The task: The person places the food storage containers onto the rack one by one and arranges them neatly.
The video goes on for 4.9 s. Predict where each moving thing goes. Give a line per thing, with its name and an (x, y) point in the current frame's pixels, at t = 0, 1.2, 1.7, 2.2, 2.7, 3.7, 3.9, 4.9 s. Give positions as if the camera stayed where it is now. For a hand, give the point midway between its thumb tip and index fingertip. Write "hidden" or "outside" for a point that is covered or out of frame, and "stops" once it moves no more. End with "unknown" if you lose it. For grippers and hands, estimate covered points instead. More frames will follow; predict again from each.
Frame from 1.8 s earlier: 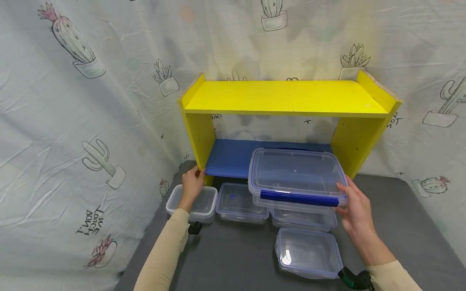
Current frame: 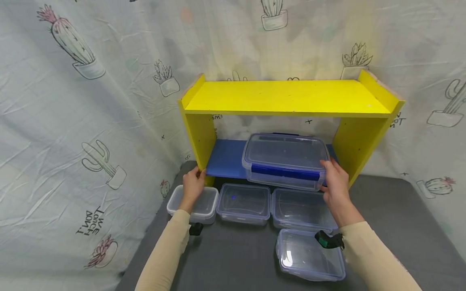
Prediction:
large clear container with dark blue clips: (285, 161) (278, 156) (277, 155) (263, 152) (249, 152) (240, 152) stops
right hand: (326, 159) (325, 152) (318, 156) (302, 153) (286, 153) (272, 153) (271, 153) (296, 158)

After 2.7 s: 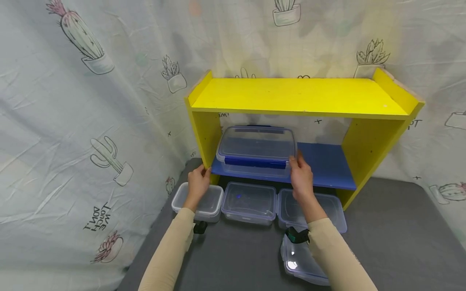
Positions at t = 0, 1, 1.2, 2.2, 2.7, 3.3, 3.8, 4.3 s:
large clear container with dark blue clips: (256, 151) (247, 151) stops
right hand: (295, 153) (281, 152) (279, 153) (305, 158) (312, 169) (322, 189) (334, 194) unknown

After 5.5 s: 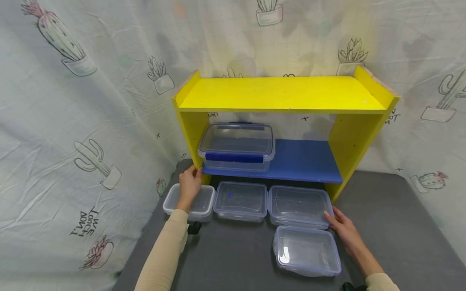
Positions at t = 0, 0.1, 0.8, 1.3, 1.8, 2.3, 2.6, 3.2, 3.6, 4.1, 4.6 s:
medium clear container with pale blue lid: (300, 207) (300, 206) (301, 205) (301, 206) (304, 204) (307, 203) (308, 203) (310, 199) (310, 192) (311, 185) (311, 178)
right hand: (327, 210) (326, 210) (328, 205) (329, 203) (333, 202) (338, 202) (341, 203) (344, 200) (345, 194) (346, 189) (345, 178)

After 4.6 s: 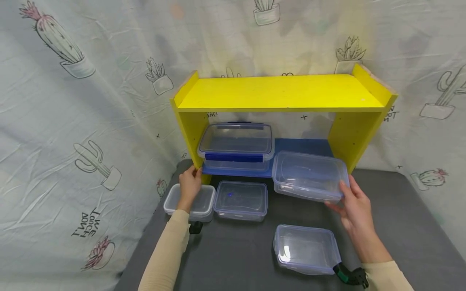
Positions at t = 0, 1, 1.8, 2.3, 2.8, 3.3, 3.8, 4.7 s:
medium clear container with pale blue lid: (310, 176) (308, 167) (310, 165) (309, 164) (309, 160) (309, 156) (309, 152) (308, 151)
right hand: (344, 176) (344, 165) (347, 172) (316, 174) (299, 173) (299, 168) (299, 164) (307, 163)

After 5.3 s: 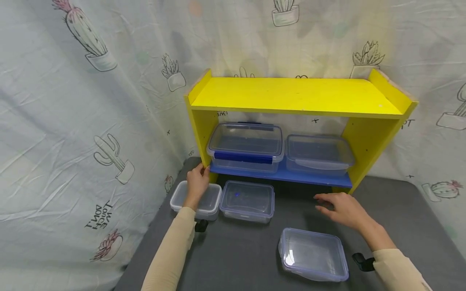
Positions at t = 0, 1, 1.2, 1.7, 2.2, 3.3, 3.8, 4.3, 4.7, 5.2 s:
small deep clear container with pale blue lid: (313, 255) (313, 255) (313, 255) (313, 254) (314, 251) (314, 256) (315, 256) (315, 245) (316, 227) (315, 213)
right hand: (315, 204) (320, 235) (322, 237) (323, 242) (325, 240) (330, 243) (331, 246) (332, 236) (336, 223) (339, 212)

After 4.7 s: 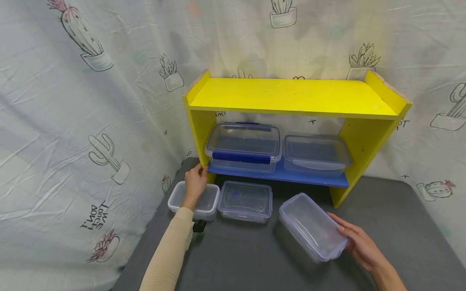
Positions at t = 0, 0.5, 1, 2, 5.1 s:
small deep clear container with pale blue lid: (313, 227) (313, 213) (314, 198) (331, 174) (377, 94)
right hand: (333, 223) (336, 211) (340, 198) (364, 179) (419, 80)

